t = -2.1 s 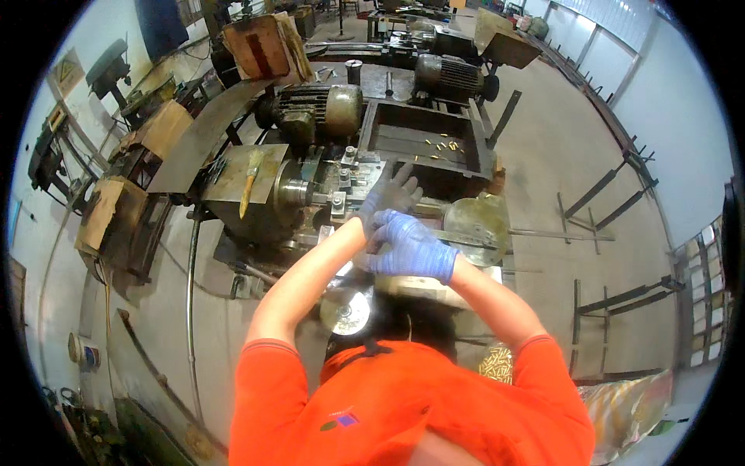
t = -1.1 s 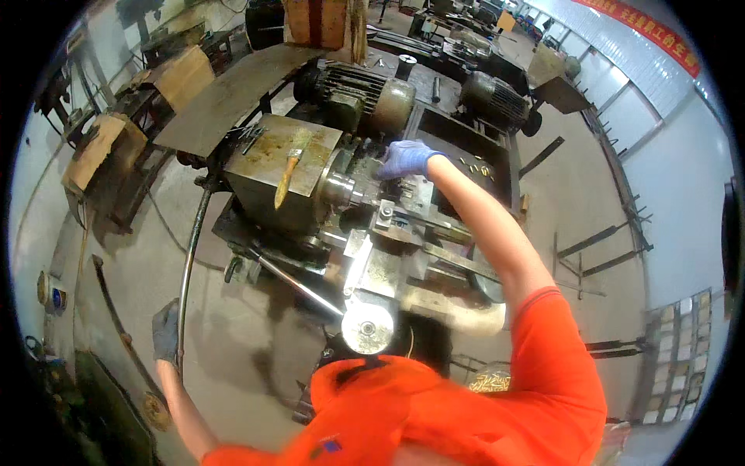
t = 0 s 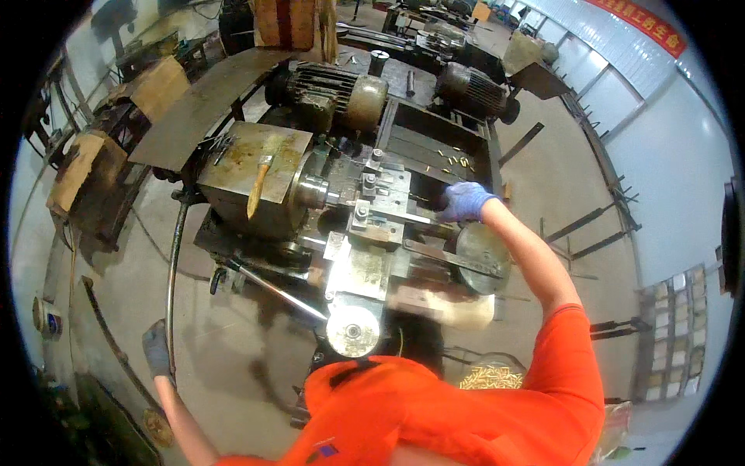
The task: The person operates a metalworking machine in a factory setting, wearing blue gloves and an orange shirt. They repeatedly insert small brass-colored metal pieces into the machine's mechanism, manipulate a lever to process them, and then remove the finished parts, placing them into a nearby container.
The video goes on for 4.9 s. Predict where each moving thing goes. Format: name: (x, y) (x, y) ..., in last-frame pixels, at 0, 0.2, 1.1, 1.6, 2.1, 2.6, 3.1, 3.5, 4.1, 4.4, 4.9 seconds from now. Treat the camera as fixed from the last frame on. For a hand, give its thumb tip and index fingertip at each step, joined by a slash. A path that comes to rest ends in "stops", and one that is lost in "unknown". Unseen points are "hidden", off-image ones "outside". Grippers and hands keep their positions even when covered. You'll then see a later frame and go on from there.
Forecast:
wooden-handled paintbrush: (261, 178) (261, 178) (261, 178) (261, 178) (261, 178) (261, 178) (261, 178) (264, 178) (344, 184) (343, 186) (339, 154)
long dark steel lever: (171, 291) (169, 295) (173, 291) (170, 293) (171, 291) (171, 296) (210, 323) stops
left hand: (161, 323)/(166, 323) (160, 325)/(166, 327) (162, 324)/(168, 325) (157, 321)/(165, 325) (159, 320)/(165, 320) (159, 323)/(165, 335) (230, 232)/(212, 209) (260, 207)/(247, 186) (341, 193)/(344, 188) (340, 196)/(342, 193) (347, 164)/(345, 160)
right hand: (438, 218)/(451, 208) (415, 185)/(421, 178) (419, 166)/(419, 169) (402, 200)/(416, 205) (443, 191)/(447, 190) (335, 216)/(348, 204) (465, 281)/(466, 279) (452, 317)/(455, 316) (455, 318)/(457, 316) (456, 320)/(459, 318) (461, 323)/(462, 322)

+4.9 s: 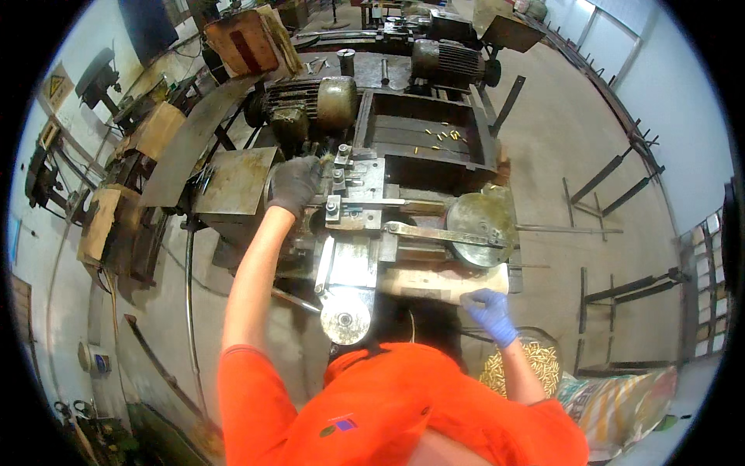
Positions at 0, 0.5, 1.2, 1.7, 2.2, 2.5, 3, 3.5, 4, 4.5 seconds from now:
wooden-handled paintbrush: (310, 157) (311, 151) hidden hidden hidden (244, 190) stops
small brass piece: hidden hidden hidden hidden hidden hidden hidden (407, 289) (394, 298) (382, 301)
left hand: (317, 165)/(316, 162) (318, 162)/(316, 157) (232, 212)/(228, 198) (215, 201)/(211, 187) (200, 221)/(196, 206) (238, 253)/(237, 237) (382, 286)/(398, 290) (385, 283)/(395, 287) (393, 293)/(387, 298) (375, 299)/(371, 302)
right hand: (464, 301)/(467, 299) (471, 301)/(474, 299) (494, 305)/(495, 310) (517, 349)/(523, 352) (499, 350)/(506, 346) (505, 334)/(511, 333) (394, 315)/(394, 298) (394, 312)/(399, 300) (394, 316)/(399, 309) (379, 318)/(393, 313)

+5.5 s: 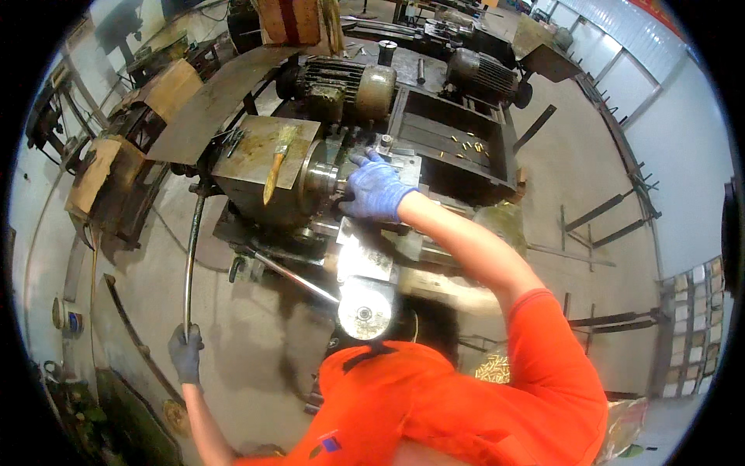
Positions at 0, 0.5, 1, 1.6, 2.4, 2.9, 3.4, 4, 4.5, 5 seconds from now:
long dark steel lever: (190, 280) (188, 280) (163, 285) (155, 262) (157, 269) stops
chrome lever with black grip: (293, 277) (293, 277) (293, 277) (293, 277) (293, 277) (289, 273) (278, 274) stops
steel lever on large crank disc: (573, 256) (573, 256) (573, 256) (573, 256) (573, 256) (572, 258) (557, 307) (538, 347) (536, 352) (535, 358)
steel tool slide with tool posts: (392, 194) (392, 194) (392, 194) (392, 194) (392, 194) (392, 194) (380, 197) (372, 195) (376, 192) (378, 192)
left hand: (194, 325)/(192, 327) (194, 341)/(185, 340) (160, 331)/(155, 326) (140, 305)/(139, 300) (223, 267)/(222, 263) (251, 227)/(249, 228) (245, 225)/(243, 228) (238, 222)/(239, 227) stops
right hand: (345, 207)/(360, 191) (342, 206)/(349, 191) (327, 201)/(334, 181) (331, 199)/(331, 179) (496, 262)/(504, 262) (549, 263)/(557, 247) (561, 314)/(568, 316) (547, 372)/(553, 377) (543, 375)/(549, 380) (540, 378)/(544, 385)

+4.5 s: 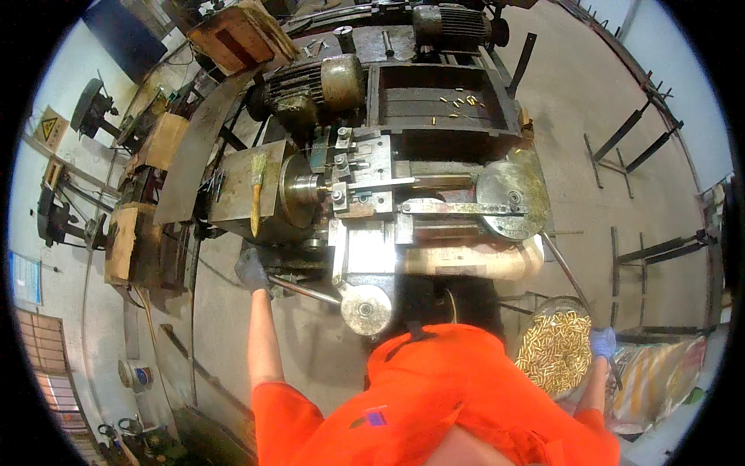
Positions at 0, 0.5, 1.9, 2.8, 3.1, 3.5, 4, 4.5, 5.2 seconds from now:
chrome lever with black grip: (293, 288) (292, 288) (296, 348) (295, 345) (295, 344) (294, 347) (295, 347) (303, 342) (303, 342)
steel lever on large crank disc: (584, 303) (584, 310) (607, 269) (605, 275) (604, 278) (602, 279) stops
steel tool slide with tool posts: (365, 184) (366, 184) (357, 215) (356, 208) (356, 208) (356, 208) (356, 207) stops
left hand: (253, 250)/(256, 250) (253, 251)/(257, 253) (259, 345)/(258, 344) (258, 340)/(257, 339) (258, 338)/(257, 337) (259, 344)/(258, 343) (262, 339)/(263, 339) (285, 323)/(283, 320) (286, 323)/(283, 321)
right hand: (595, 328)/(603, 332) (592, 331)/(598, 338) (619, 277)/(623, 277) (616, 287)/(621, 288) (615, 292)/(621, 292) (613, 294)/(619, 295) stops

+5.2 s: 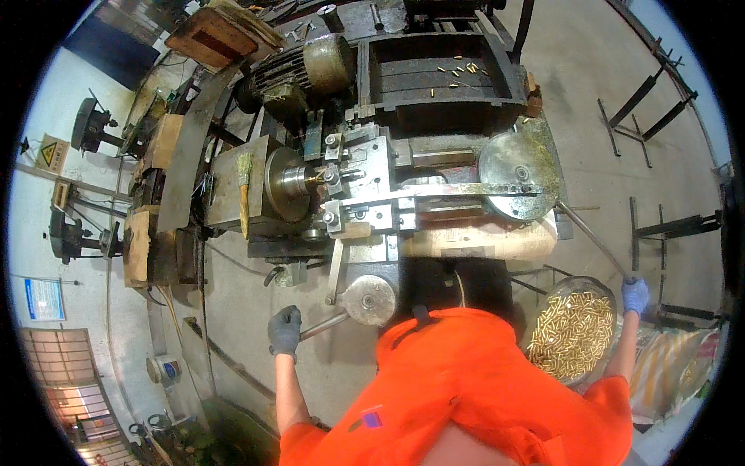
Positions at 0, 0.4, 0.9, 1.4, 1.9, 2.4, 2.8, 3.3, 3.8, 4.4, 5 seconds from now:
steel lever on large crank disc: (619, 266) (618, 266) (619, 269) (617, 267) (617, 267) (618, 270) (615, 273) (614, 276) (612, 281) (611, 284) (602, 296)
steel tool slide with tool posts: (362, 185) (363, 185) (365, 184) (372, 181) (381, 179) (383, 177) (382, 178) (383, 178) (383, 179) (383, 179) (368, 182)
right hand: (628, 280)/(634, 283) (628, 282)/(634, 284) (627, 284)/(633, 285) (628, 286)/(635, 290) (625, 288)/(633, 295) (623, 294)/(632, 302) (619, 297)/(629, 304) (617, 302)/(628, 310) (613, 311)/(625, 315) (610, 316)/(621, 317) (590, 286)/(602, 286)

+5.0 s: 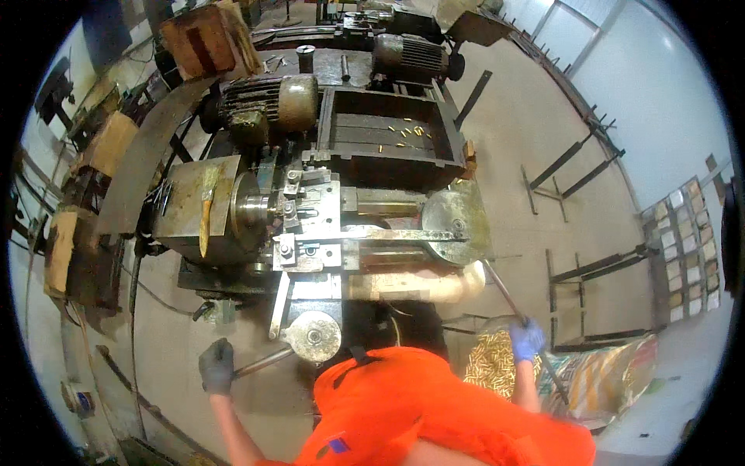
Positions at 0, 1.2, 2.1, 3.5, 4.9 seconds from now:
chrome lever with black grip: (249, 368) (271, 415) (277, 421) (287, 401) (287, 401)
steel lever on large crank disc: (529, 330) (539, 234) (542, 259) (534, 296) (540, 302)
steel tool slide with tool posts: (313, 224) (307, 253) (301, 255) (301, 244) (305, 242)
small brass piece: (276, 211) (276, 211) (276, 211) (268, 224) hidden
left hand: (222, 345)/(220, 342) (254, 421)/(259, 424) (261, 427)/(269, 433) (260, 232)/(274, 206) (218, 380)/(216, 373)
right hand: (515, 322)/(527, 321) (537, 229)/(545, 233) (539, 251)/(549, 260) (530, 296)/(540, 300) (562, 325)/(568, 329)

